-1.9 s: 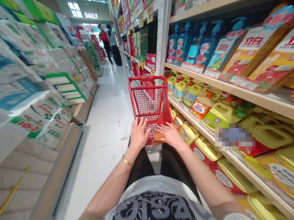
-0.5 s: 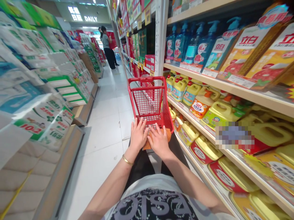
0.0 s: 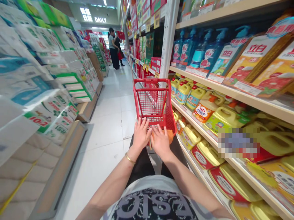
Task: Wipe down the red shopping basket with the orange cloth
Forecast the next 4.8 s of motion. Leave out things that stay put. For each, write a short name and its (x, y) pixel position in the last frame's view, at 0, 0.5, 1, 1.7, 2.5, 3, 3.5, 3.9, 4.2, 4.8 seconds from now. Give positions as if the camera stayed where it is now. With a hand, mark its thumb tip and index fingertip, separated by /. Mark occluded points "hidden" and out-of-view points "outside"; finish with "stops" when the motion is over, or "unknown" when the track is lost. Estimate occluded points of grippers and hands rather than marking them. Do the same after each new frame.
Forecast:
orange cloth: (163, 137) (164, 138) (169, 136) (160, 139) (165, 138) (158, 140) (140, 133) (144, 134) (157, 144) (166, 139)
left hand: (150, 129)/(149, 120) (153, 131)/(149, 119) (149, 133)/(148, 119) (146, 134)/(146, 118) (148, 134)/(147, 118) (130, 129)/(140, 116) (118, 133)/(124, 119) (128, 130)/(132, 118) (139, 126)/(135, 116) (153, 126)/(147, 115)
right hand: (152, 134)/(151, 128) (157, 134)/(156, 129) (162, 131)/(161, 127) (148, 137)/(146, 130) (161, 134)/(159, 128) (145, 139)/(144, 130) (137, 119)/(141, 109) (138, 138)/(138, 124) (153, 136)/(152, 130) (166, 128)/(166, 121)

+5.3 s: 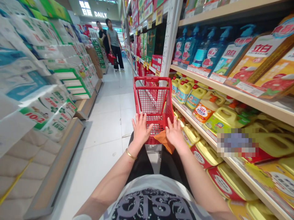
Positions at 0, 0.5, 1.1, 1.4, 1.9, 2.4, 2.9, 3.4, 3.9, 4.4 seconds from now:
orange cloth: (166, 139) (169, 137) (176, 133) (169, 139) (174, 137) (164, 148) (161, 149) (167, 131) (165, 150) (164, 134)
left hand: (153, 124)/(147, 113) (153, 124)/(147, 114) (153, 124)/(147, 114) (153, 124)/(147, 114) (165, 137)/(168, 128) (159, 131)/(167, 133) (162, 137)/(163, 132) (160, 135)/(162, 138) (168, 139)/(164, 129) (163, 138)/(160, 124)
right hand: (167, 127)/(169, 118) (172, 124)/(174, 118) (167, 139)/(161, 128) (175, 131)/(170, 121) (185, 106)/(173, 104) (170, 136)/(167, 125) (166, 141)/(168, 126) (165, 139)/(166, 126) (170, 137)/(179, 122) (164, 134)/(162, 123)

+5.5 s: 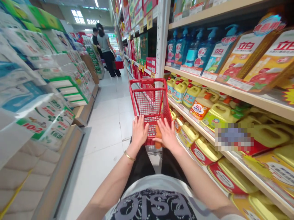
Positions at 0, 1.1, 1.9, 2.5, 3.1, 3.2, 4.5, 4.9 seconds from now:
orange cloth: (159, 135) (161, 135) (157, 135) (158, 133) (167, 130) (168, 130) (159, 133) (164, 133)
right hand: (152, 138)/(157, 121) (156, 131)/(159, 125) (156, 137)/(152, 127) (157, 134)/(155, 126) (163, 132)/(163, 122) (165, 130)/(166, 121) (152, 134)/(152, 126) (158, 132)/(158, 125)

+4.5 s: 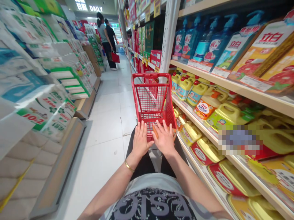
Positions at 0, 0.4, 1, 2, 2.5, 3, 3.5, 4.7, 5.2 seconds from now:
orange cloth: (162, 131) (166, 132) (163, 137) (172, 132) (172, 133) (164, 138) (167, 140) (172, 135) (170, 138)
left hand: (154, 142)/(146, 124) (155, 141)/(145, 124) (154, 141)/(145, 125) (152, 150)/(145, 130) (153, 149)/(146, 130) (149, 149)/(145, 129) (153, 150)/(144, 129) unknown
right hand: (154, 132)/(154, 124) (161, 131)/(161, 123) (151, 135)/(150, 127) (168, 134)/(167, 126) (167, 135)/(165, 127) (160, 140)/(159, 129) (159, 140)/(158, 129) (166, 137)/(166, 128) (164, 140)/(164, 129)

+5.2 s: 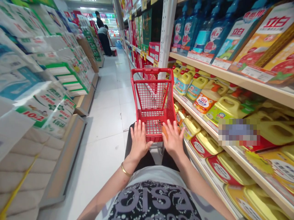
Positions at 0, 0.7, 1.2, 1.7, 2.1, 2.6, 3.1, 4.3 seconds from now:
orange cloth: (169, 131) (174, 127) (174, 128) (171, 130) (165, 134) stops
right hand: (164, 133)/(163, 123) (170, 130)/(170, 120) (169, 131)/(169, 121) (166, 133)/(165, 123) (154, 136)/(152, 126) (152, 137)/(149, 127) stops

